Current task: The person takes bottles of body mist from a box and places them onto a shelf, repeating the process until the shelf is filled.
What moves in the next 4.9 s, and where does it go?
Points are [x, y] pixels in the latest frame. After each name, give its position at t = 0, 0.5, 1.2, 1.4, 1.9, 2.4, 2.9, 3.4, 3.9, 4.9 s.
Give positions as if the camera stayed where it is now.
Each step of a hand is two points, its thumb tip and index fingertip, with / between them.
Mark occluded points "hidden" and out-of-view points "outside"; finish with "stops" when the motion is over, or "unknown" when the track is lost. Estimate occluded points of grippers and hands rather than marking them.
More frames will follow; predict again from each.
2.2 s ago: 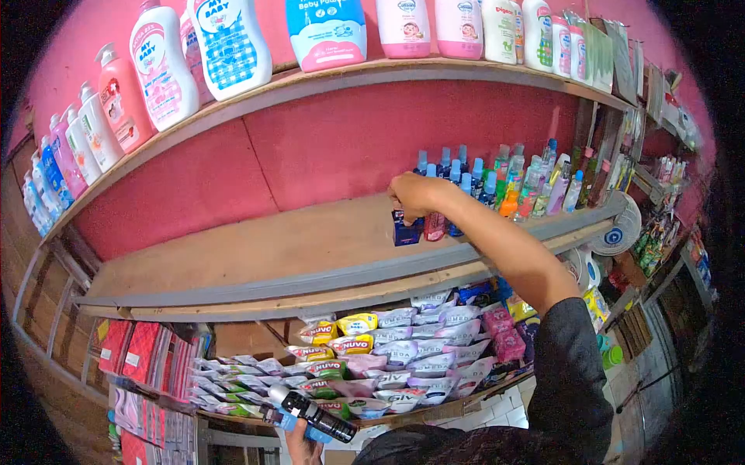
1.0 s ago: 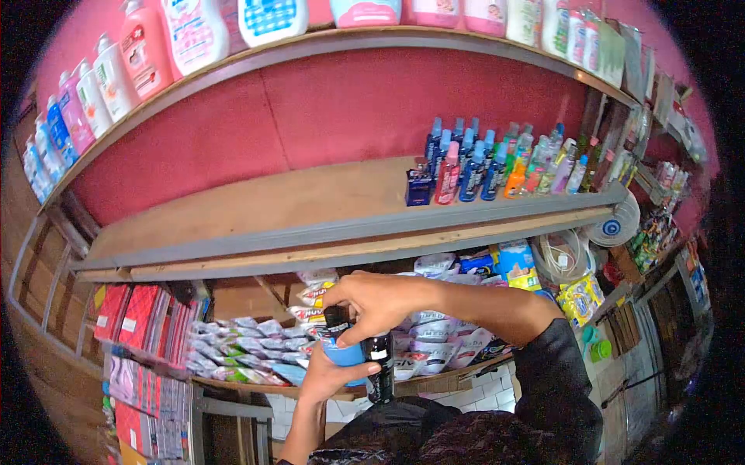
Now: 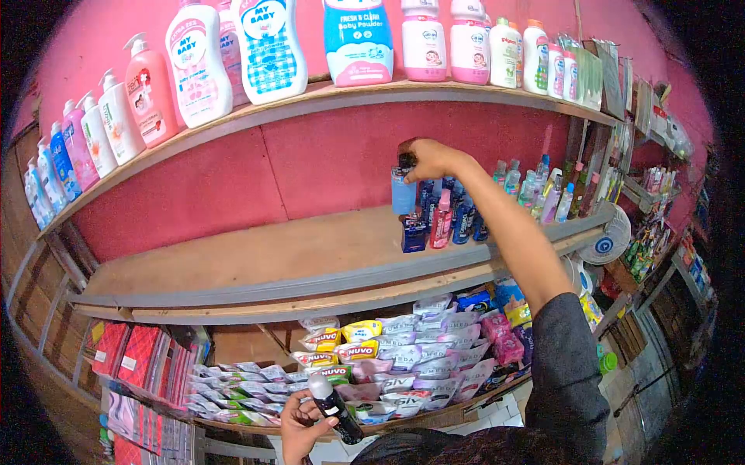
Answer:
light blue bottle with black cap: [404, 189] [403, 206] stops
black spray can with silver cap: [335, 410] [339, 408] [342, 404] [341, 404] [349, 355] [357, 304] [349, 296] [363, 173] [397, 181] [398, 191]
left hand: [334, 420]/[313, 393] [337, 418]/[315, 392] [342, 415]/[321, 388] [343, 415]/[321, 388] [353, 366]/[329, 338] [360, 355]/[339, 327] [354, 341]/[329, 322] [320, 373]/[310, 364] [311, 405]/[306, 403] [312, 403]/[308, 402]
right hand: [409, 180]/[402, 159] [412, 198]/[407, 187] [419, 201]/[409, 189] [420, 194]/[411, 181] [345, 308]/[333, 282] [362, 280]/[350, 266] [362, 269]/[353, 255] [383, 151]/[384, 138] [401, 154]/[403, 151] [396, 168]/[398, 162]

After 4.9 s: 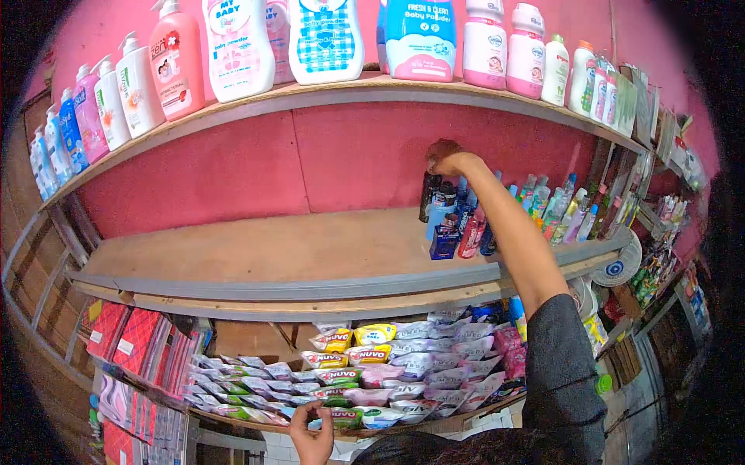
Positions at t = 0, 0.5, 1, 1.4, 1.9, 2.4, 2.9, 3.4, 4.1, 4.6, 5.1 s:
left hand: [327, 410]/[321, 408] [325, 413]/[320, 411] [337, 418]/[331, 413] [413, 451]/[401, 447] outside outside outside unknown
right hand: [429, 170]/[431, 164] [436, 164]/[441, 154] [455, 325]/[456, 323] [448, 424]/[445, 420] outside outside outside outside outside unknown

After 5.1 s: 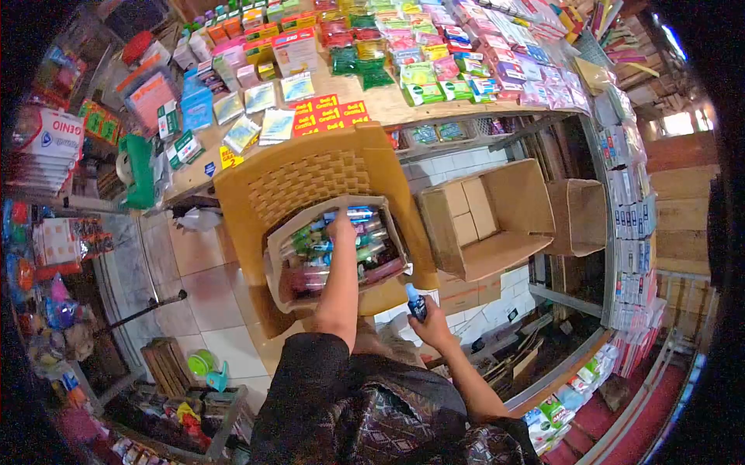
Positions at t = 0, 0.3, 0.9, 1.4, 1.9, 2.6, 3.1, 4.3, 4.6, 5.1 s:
blue body mist bottle: [416, 303] [423, 302] [435, 301] [505, 315] [564, 407] outside outside [582, 463] stops
blue body mist bottle: [353, 215] [353, 215] [342, 224] [476, 293] [564, 410] outside [597, 463] [596, 460] stops
blue body mist bottle: hidden hidden hidden [444, 321] [542, 408] [575, 457] [595, 450] [592, 447] stops
left hand: [345, 206]/[341, 212] [345, 204]/[342, 215] [331, 210]/[337, 209] [467, 283]/[474, 287] [560, 403]/[555, 398] [575, 463]/[568, 461] [594, 456]/[584, 458] [593, 454]/[583, 454] stops
right hand: [410, 317]/[421, 305] [419, 315]/[429, 304] [425, 315]/[436, 305] [506, 316]/[504, 309] [567, 408]/[565, 405] outside outside outside outside outside

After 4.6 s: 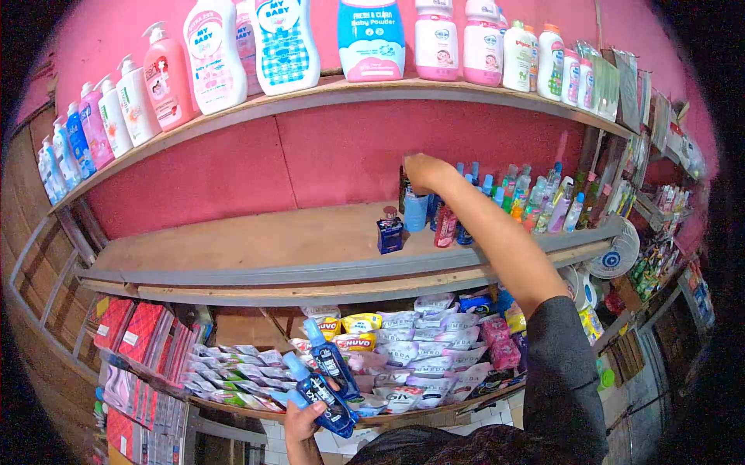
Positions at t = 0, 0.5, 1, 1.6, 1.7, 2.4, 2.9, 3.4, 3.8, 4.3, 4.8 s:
light blue bottle with black cap: [416, 208] [404, 205] [384, 203] stops
black spray can with silver cap: [406, 184] [406, 184] [406, 184] [406, 184] [407, 186] [392, 177] [380, 177] stops
blue body mist bottle: [331, 362] [321, 365] [313, 365] [314, 360] [314, 360] [308, 353] [307, 352] [312, 342] [381, 274] [539, 183] [445, 203]
blue body mist bottle: [318, 393] [311, 397] [306, 398] [307, 393] [306, 392] [302, 386] [302, 385] [307, 378] [358, 323] [369, 326] [345, 350]
blue body mist bottle: [319, 415] [313, 418] [309, 419] [309, 413] [308, 412] [303, 406] [304, 406] [305, 398] [346, 346] [359, 348] [339, 375]
left hand: [322, 405]/[327, 382] [314, 408]/[319, 384] [311, 408]/[314, 385] [310, 403]/[312, 378] [309, 403]/[312, 378] [306, 396]/[312, 376] [306, 394]/[312, 376] [311, 387]/[319, 369] [361, 335]/[372, 317] [373, 333]/[376, 314] [350, 359]/[353, 341]
right hand: [419, 185]/[415, 179] [413, 186]/[408, 182] [393, 187]/[389, 182] [386, 162]/[390, 160] [399, 155]/[403, 153] [392, 158]/[394, 154] [380, 165]/[383, 160] [378, 148]/[382, 138] [373, 236]/[374, 235] [438, 190]/[432, 185] [421, 190]/[421, 180]

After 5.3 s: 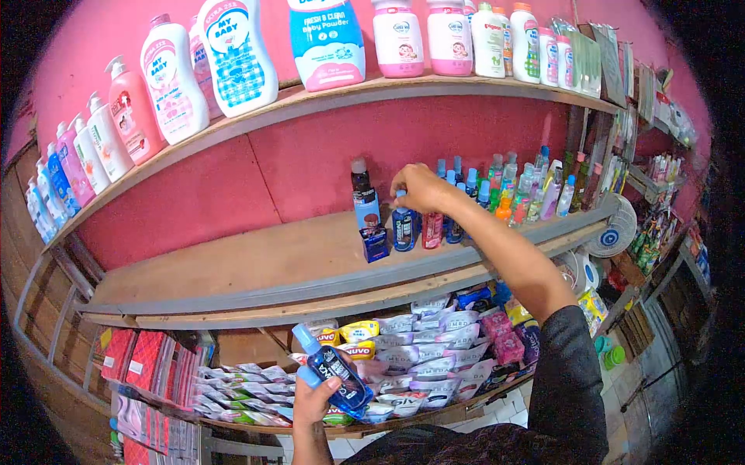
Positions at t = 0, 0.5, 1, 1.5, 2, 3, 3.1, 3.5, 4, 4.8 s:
blue body mist bottle: [333, 370] [333, 368] [332, 371] [336, 370] [369, 342] [398, 176] [397, 184] [392, 200] [394, 203] hidden
blue body mist bottle: [329, 393] [329, 391] [326, 394] [329, 394] [352, 363] [319, 405] [317, 406] [312, 406] [312, 403] [337, 330]
left hand: [338, 379]/[341, 357] [339, 377]/[342, 357] [336, 381]/[338, 360] [340, 381]/[340, 359] [375, 353]/[379, 334] [323, 387]/[335, 377] [322, 388]/[332, 376] [317, 387]/[326, 375] [318, 385]/[329, 374] [378, 331]/[325, 279]
right hand: [397, 203]/[396, 192] [395, 200]/[395, 185] [373, 222]/[368, 211] [372, 221]/[369, 212] [348, 299]/[345, 293] [393, 154]/[401, 147] [389, 164]/[399, 156] [387, 181]/[395, 170] [389, 185]/[395, 174] [349, 287]/[344, 270]

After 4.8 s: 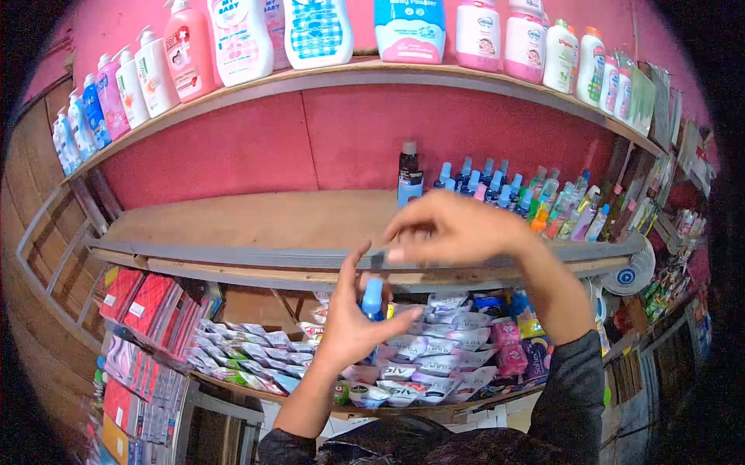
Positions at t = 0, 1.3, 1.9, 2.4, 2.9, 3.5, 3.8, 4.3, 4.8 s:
blue body mist bottle: [371, 305] [460, 125] [436, 167] [434, 173] [436, 170] [436, 170] [436, 170] hidden hidden
left hand: [412, 312]/[368, 250] [347, 338]/[341, 323] [335, 362]/[331, 350] [333, 357]/[328, 346] [332, 358]/[327, 347] [350, 373]/[346, 359] [397, 411]/[388, 402] outside outside
right hand: [399, 261]/[393, 244] [484, 116]/[487, 106] [444, 147]/[444, 145] [439, 155]/[440, 152] [442, 155]/[444, 152] [468, 251]/[468, 237] [434, 380]/[428, 372] [441, 459]/[426, 450] outside

